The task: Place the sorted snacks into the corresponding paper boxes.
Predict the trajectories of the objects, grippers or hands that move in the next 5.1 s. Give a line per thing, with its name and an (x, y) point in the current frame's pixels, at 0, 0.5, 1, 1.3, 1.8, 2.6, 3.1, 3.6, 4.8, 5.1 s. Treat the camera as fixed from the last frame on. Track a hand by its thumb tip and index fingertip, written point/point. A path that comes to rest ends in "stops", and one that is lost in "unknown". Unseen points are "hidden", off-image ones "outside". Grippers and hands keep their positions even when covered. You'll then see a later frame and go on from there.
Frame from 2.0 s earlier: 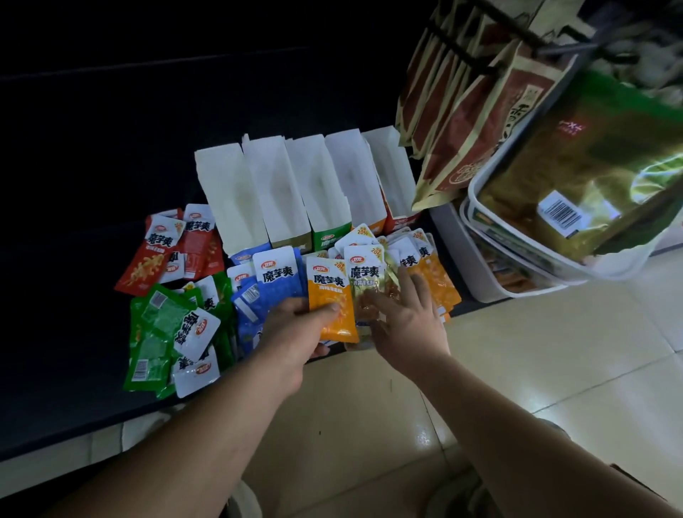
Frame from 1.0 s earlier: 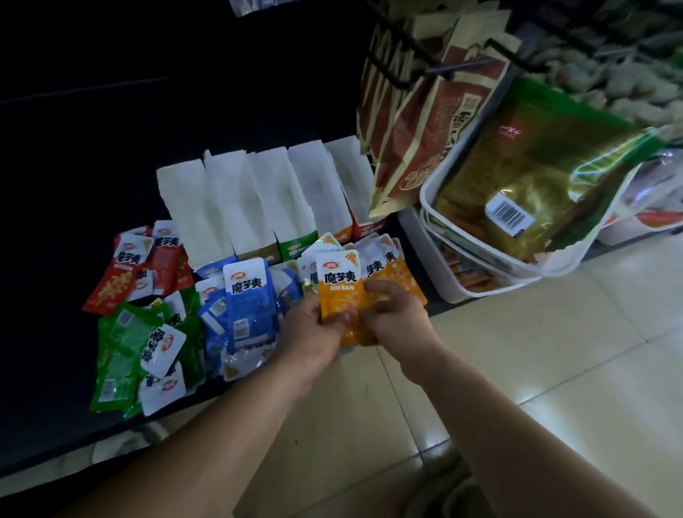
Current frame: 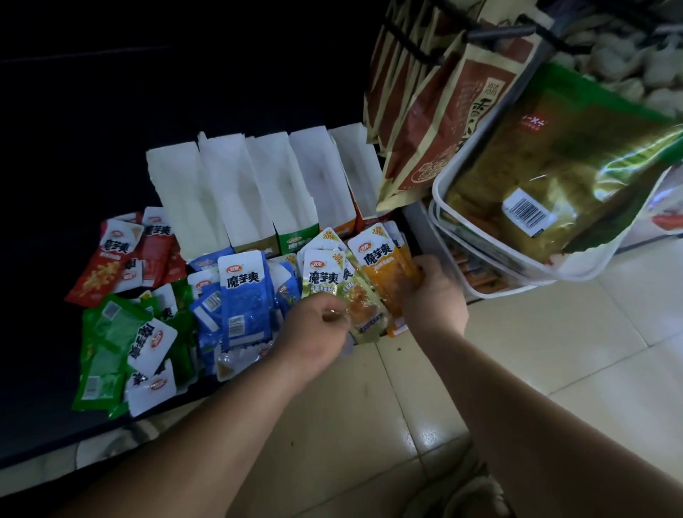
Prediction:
bunch of green snack packets: (128, 336) (128, 336) (128, 336) (120, 345) (129, 343) (123, 343) (123, 335) (91, 320) (282, 209) (281, 204)
left hand: (347, 315)/(353, 306) (323, 328)/(331, 322) (92, 392)/(113, 387) (88, 368)/(77, 384) (117, 357)/(89, 346) (122, 376)/(80, 365) (131, 363)/(118, 347) (90, 333)/(83, 316) (284, 199)/(275, 195) (264, 206)/(268, 210)
right hand: (412, 288)/(413, 263) (372, 301)/(370, 285) (131, 348)/(130, 341) (133, 333)/(146, 308) (150, 345)/(156, 327) (127, 378)/(126, 316) (139, 368)/(126, 307) (114, 354)/(108, 287) (292, 227)/(281, 201) (292, 216)/(281, 207)

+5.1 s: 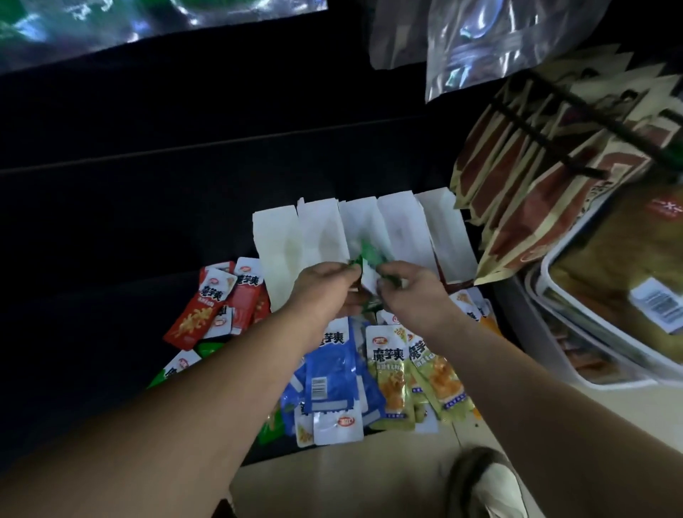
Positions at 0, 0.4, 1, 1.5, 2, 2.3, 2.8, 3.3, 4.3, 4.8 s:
bunch of green snack packets: (184, 364) (184, 364) (196, 384) (199, 390) (213, 395) (220, 393) (227, 388) (201, 372) (333, 245) (363, 253)
left hand: (358, 271)/(360, 275) (301, 323)/(313, 308) (179, 417)/(157, 387) (192, 415)/(162, 415) (223, 418)/(199, 398) (243, 415)/(227, 405) (234, 396)/(233, 387) (205, 384)/(209, 372) (339, 249)/(337, 251) (369, 250)/(352, 239)
right hand: (384, 282)/(373, 273) (407, 293)/(406, 279) (200, 430)/(206, 398) (210, 447)/(228, 395) (229, 415)/(230, 378) (247, 412)/(240, 385) (246, 417)/(248, 383) (218, 390)/(217, 360) (357, 264)/(357, 241) (378, 271)/(375, 252)

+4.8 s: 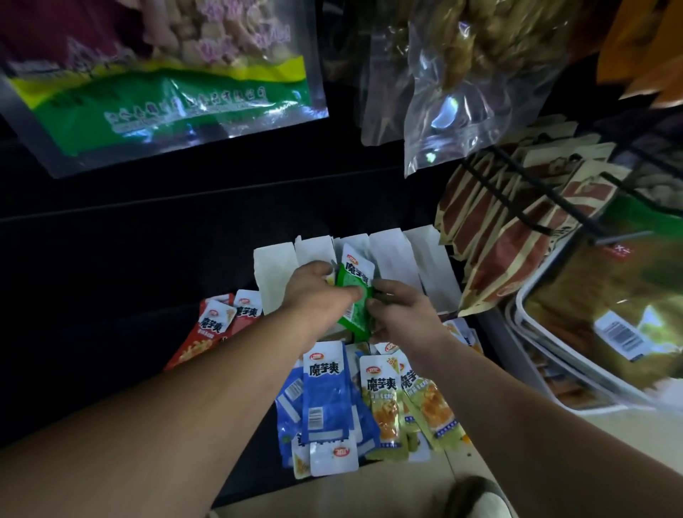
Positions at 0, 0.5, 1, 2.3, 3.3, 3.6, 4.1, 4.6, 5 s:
bunch of blue snack packets: (324, 393) (324, 393) (324, 393) (284, 393) (251, 334) (261, 335) (268, 320) (279, 316) (280, 310)
left hand: (361, 285)/(346, 275) (357, 285)/(345, 276) (289, 383)/(291, 388) (287, 411)/(289, 389) (252, 358)/(254, 339) (257, 346)/(259, 329) (272, 339)/(267, 323) (262, 304)/(270, 291) (280, 325)/(276, 305)
right hand: (369, 304)/(367, 286) (382, 306)/(371, 290) (360, 382)/(350, 388) (296, 403)/(299, 367) (269, 342)/(268, 312) (274, 347)/(269, 316) (279, 335)/(277, 321) (293, 316)/(282, 329) (290, 328)/(284, 325)

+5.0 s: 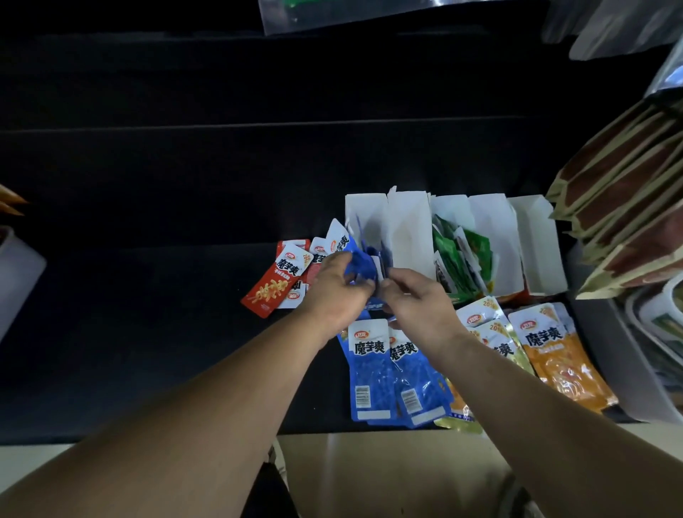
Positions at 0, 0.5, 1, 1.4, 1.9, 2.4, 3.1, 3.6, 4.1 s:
bunch of blue snack packets: (363, 263) (367, 260) (382, 262) (372, 264) (373, 258) stops
bunch of blue snack packets: (393, 373) (393, 373) (393, 373) (393, 373) (402, 363) (383, 365) (350, 371) (337, 376) (307, 380)
left hand: (370, 277)/(365, 256) (380, 275)/(364, 253) (378, 327)/(392, 258) (358, 320)/(377, 285) (398, 385)/(406, 346) (392, 405)/(406, 352) (379, 401)/(400, 358) (426, 400)/(439, 360) (324, 375)/(326, 338)
right hand: (382, 281)/(375, 276) (391, 274)/(383, 270) (413, 282)/(398, 276) (378, 261)/(385, 244) (453, 380)/(439, 366) (469, 401)/(459, 380) (463, 405)/(454, 352) (459, 402)/(461, 346) (389, 391)/(392, 361)

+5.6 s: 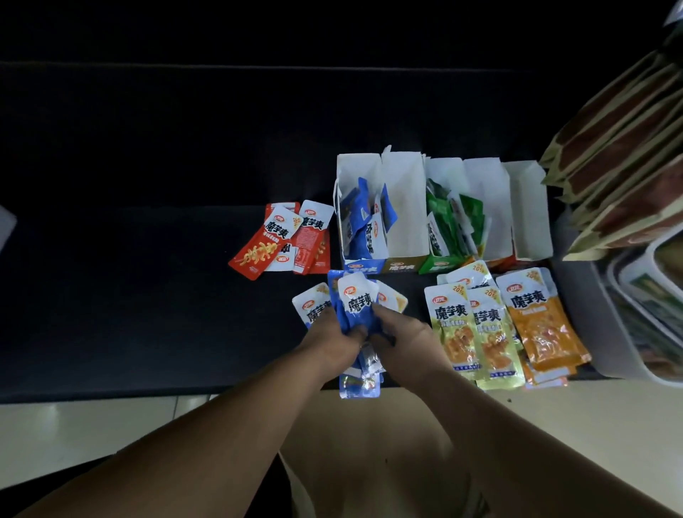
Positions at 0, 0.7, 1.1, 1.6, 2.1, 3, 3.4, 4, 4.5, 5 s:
bunch of blue snack packets: (356, 315) (346, 238) (358, 219) (366, 195) (361, 201) (372, 210) stops
small bunch of blue snack packets: hidden (349, 329) (349, 329) (349, 329) (349, 329) (360, 333) (375, 332) (376, 334) (347, 238) (368, 197)
left hand: (364, 323)/(368, 314) (351, 244)/(350, 237) (362, 222)/(362, 221) (377, 209)/(381, 188) (365, 239)/(370, 223) (345, 331)/(333, 304) (371, 347)/(363, 295) (387, 339)/(377, 333) (349, 251)/(347, 246) (368, 188)/(365, 192)
right hand: (376, 339)/(365, 319) (364, 268)/(366, 225) (364, 242)/(361, 220) (378, 230)/(371, 204) (385, 256)/(367, 198) (379, 327)/(379, 315) (388, 353)/(381, 314) (384, 341)/(382, 315) (366, 256)/(353, 231) (377, 257)/(366, 211)

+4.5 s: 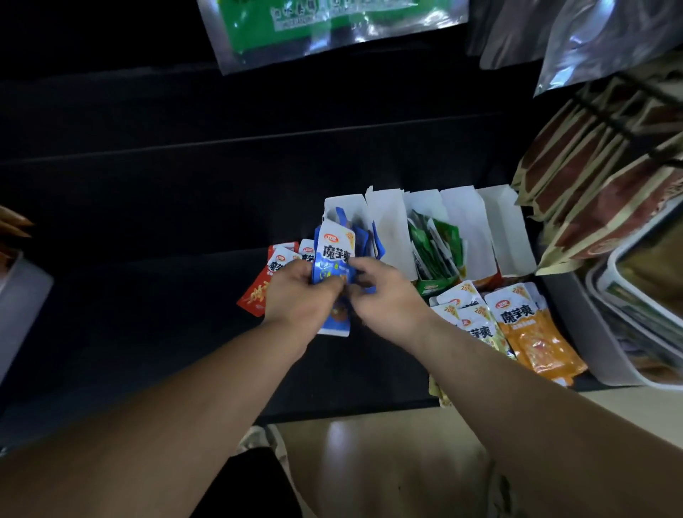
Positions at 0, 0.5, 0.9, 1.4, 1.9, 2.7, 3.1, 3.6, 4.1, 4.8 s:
small bunch of blue snack packets: (334, 272) (350, 235) (354, 234) (352, 242) (343, 261) stops
bunch of yellow snack packets: (470, 326) (470, 326) (470, 326) (470, 326) (470, 326) (453, 350) (415, 351) (408, 346) (406, 341) (379, 347)
small bunch of yellow snack packets: hidden hidden hidden hidden hidden (485, 322) (482, 343) (449, 342) (446, 352) (428, 332)
left hand: (337, 284)/(335, 280) (348, 227)/(347, 230) (361, 260)/(348, 245) (345, 266)/(350, 227) (436, 355)/(426, 357) (455, 351)/(443, 349) (422, 348)/(410, 342) (416, 348)/(403, 341) (407, 354)/(426, 326) (468, 394)/(466, 358)
right hand: (352, 286)/(340, 265) (363, 287)/(350, 246) (367, 264)/(369, 235) (387, 279)/(366, 257) (513, 351)/(496, 349) (491, 365)/(477, 350) (515, 374)/(497, 338) (446, 387)/(447, 349) (505, 384)/(481, 362) (509, 388)/(507, 338)

